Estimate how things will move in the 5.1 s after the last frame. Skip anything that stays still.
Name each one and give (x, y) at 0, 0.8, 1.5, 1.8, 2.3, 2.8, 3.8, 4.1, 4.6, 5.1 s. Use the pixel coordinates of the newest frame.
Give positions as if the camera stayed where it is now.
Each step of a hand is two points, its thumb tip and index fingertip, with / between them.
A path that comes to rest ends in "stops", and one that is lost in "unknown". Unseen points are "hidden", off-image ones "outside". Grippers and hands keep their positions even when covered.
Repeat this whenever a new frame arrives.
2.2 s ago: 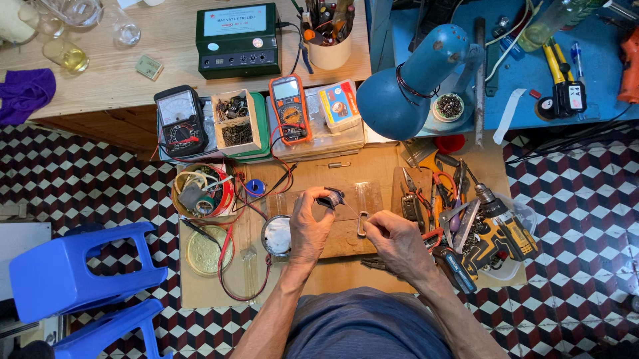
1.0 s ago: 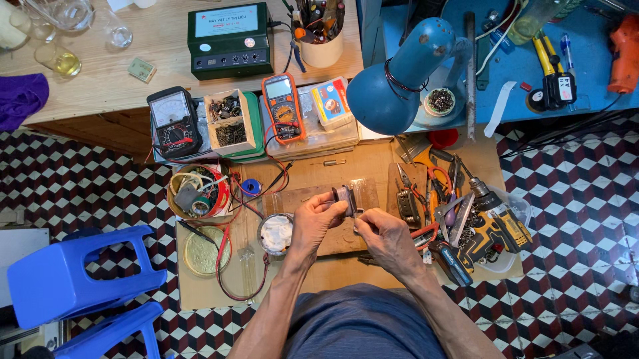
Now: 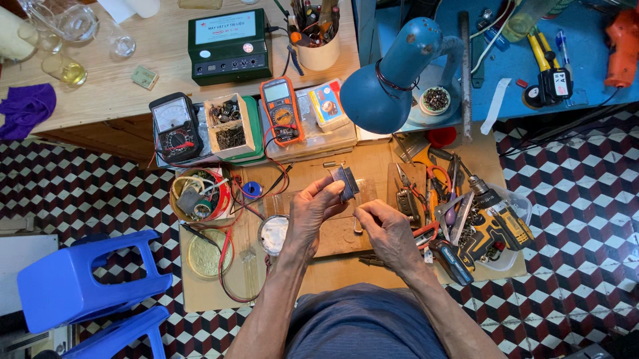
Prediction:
small black transformer bobbin with wire winding: (344, 183) (341, 184) (342, 188) (346, 190) (347, 196) (351, 220) (347, 213) (346, 210) (345, 202) (343, 190)
left hand: (338, 185)/(340, 178) (335, 187)/(333, 182) (332, 187)/(339, 187) (332, 189)/(340, 189) (335, 194)/(343, 196) (346, 222)/(346, 210) (343, 215)/(341, 204) (346, 215)/(340, 199) (345, 206)/(340, 193) (336, 191)/(337, 185)
right hand: (359, 212)/(358, 216) (358, 215)/(359, 219) (357, 213)/(356, 217) (358, 211)/(352, 213) (356, 199)/(347, 200) (355, 187)/(353, 187) (356, 206)/(358, 208) (359, 205)/(359, 203) (359, 213)/(362, 211) (357, 226)/(358, 224)

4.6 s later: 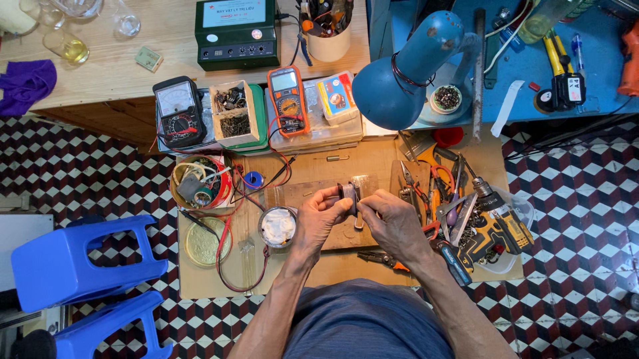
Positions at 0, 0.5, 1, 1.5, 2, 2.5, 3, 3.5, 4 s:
small black transformer bobbin with wire winding: (347, 197) (346, 186) (349, 183) (351, 184) (357, 202) (356, 220) (354, 217) (348, 206) (346, 196)
left hand: (348, 202)/(343, 189) (339, 187)/(340, 180) (342, 184)/(345, 177) (341, 183)/(346, 178) (350, 202)/(355, 193) (352, 221)/(350, 209) (349, 218)/(348, 208) (346, 208)/(342, 196) (347, 209)/(339, 191)
right hand: (361, 209)/(364, 207) (359, 222)/(360, 221) (360, 212)/(357, 215) (358, 210)/(354, 210) (355, 182)/(350, 182) (360, 181)/(358, 180) (361, 189)/(360, 187) (360, 217)/(360, 213) (362, 222)/(363, 218)

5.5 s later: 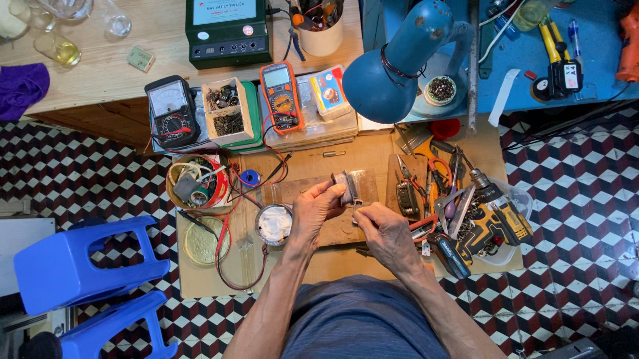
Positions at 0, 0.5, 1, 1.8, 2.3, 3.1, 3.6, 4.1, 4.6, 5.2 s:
small black transformer bobbin with wire winding: (344, 187) (346, 186) (347, 186) (325, 176) (329, 177) (342, 211) (339, 224) (335, 232) stops
left hand: (339, 186)/(341, 183) (340, 185)/(344, 184) (337, 183)/(345, 188) (317, 171)/(326, 175) (320, 172)/(330, 176) (337, 210)/(340, 199) (334, 228)/(334, 214) (329, 239)/(332, 224) stops
right hand: (358, 216)/(358, 215) (358, 213)/(357, 213) (354, 208)/(353, 207) (359, 190)/(350, 195) (357, 191)/(348, 197) (353, 176)/(349, 182) (348, 194)/(345, 200) (343, 202)/(340, 208) stops

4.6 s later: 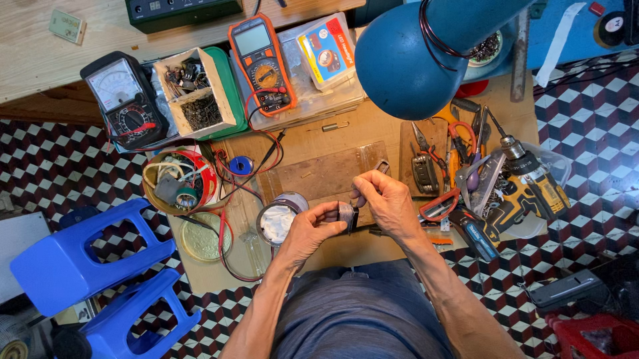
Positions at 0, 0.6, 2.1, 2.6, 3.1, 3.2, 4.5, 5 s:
small black transformer bobbin with wire winding: (346, 215) (346, 214) (354, 184) (356, 160) (353, 169) (353, 169) (356, 220) (356, 221)
left hand: (342, 226)/(345, 207) (342, 225)/(345, 207) (346, 186)/(352, 164) (347, 172)/(342, 138) (346, 182)/(341, 146) (345, 182)/(340, 146) (347, 227)/(349, 196) (347, 228)/(351, 197)
right hand: (359, 182)/(354, 187) (356, 188)/(354, 191) (364, 234)/(363, 234) (364, 220)/(363, 218) (364, 222)/(361, 220) (364, 222)/(362, 221) (372, 182)/(370, 177) (370, 181)/(368, 178)

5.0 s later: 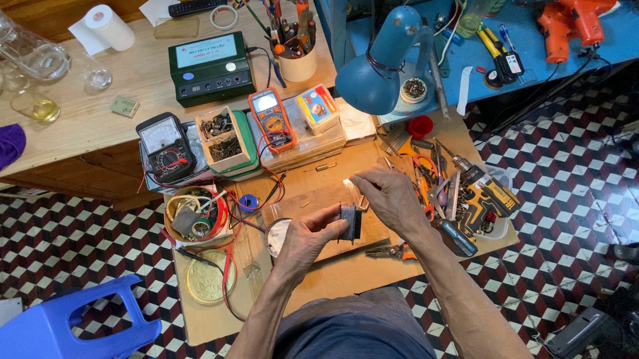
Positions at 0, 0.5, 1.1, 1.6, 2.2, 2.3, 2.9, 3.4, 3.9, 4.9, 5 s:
small black transformer bobbin with wire winding: (349, 222) (342, 200) (333, 184) (332, 182) (331, 186) (334, 186) (337, 189) (335, 191) (332, 191) (342, 187) (342, 186)
left hand: (343, 225)/(343, 207) (339, 201)/(339, 188) (336, 194)/(327, 178) (331, 197)/(325, 180) (329, 199)/(323, 181) (332, 198)/(327, 178) (336, 199)/(331, 183) (333, 203)/(331, 184) (335, 200)/(330, 185) (339, 187)/(340, 181) (337, 187)/(338, 180)
right hand: (356, 181)/(354, 183) (355, 214)/(355, 209) (360, 222)/(360, 223) (372, 231)/(372, 232) (375, 232)/(374, 232) (377, 229)/(375, 228) (382, 220)/(382, 222) (385, 216)/(384, 217) (374, 219)/(373, 222) (363, 223)/(363, 223) (363, 223)/(363, 224)

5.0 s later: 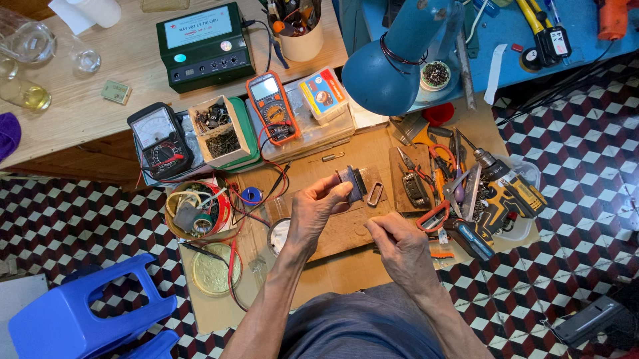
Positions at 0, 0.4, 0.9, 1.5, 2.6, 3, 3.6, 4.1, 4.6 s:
small black transformer bobbin with wire winding: (350, 184) (353, 180) (352, 186) (357, 192) (358, 223) (356, 220) (352, 216) (352, 192) (359, 188)
left hand: (345, 187)/(346, 176) (345, 182)/(347, 167) (344, 189)/(345, 173) (346, 195)/(350, 179) (350, 225)/(346, 207) (348, 222)/(344, 206) (343, 217)/(348, 204) (348, 194)/(347, 183) (352, 195)/(351, 172)
right hand: (372, 226)/(371, 227) (369, 225)/(371, 227) (369, 223)/(368, 224) (364, 212)/(365, 213) (360, 186)/(357, 180) (360, 191)/(359, 188) (357, 197)/(358, 196) (361, 216)/(364, 213) (369, 228)/(369, 226)

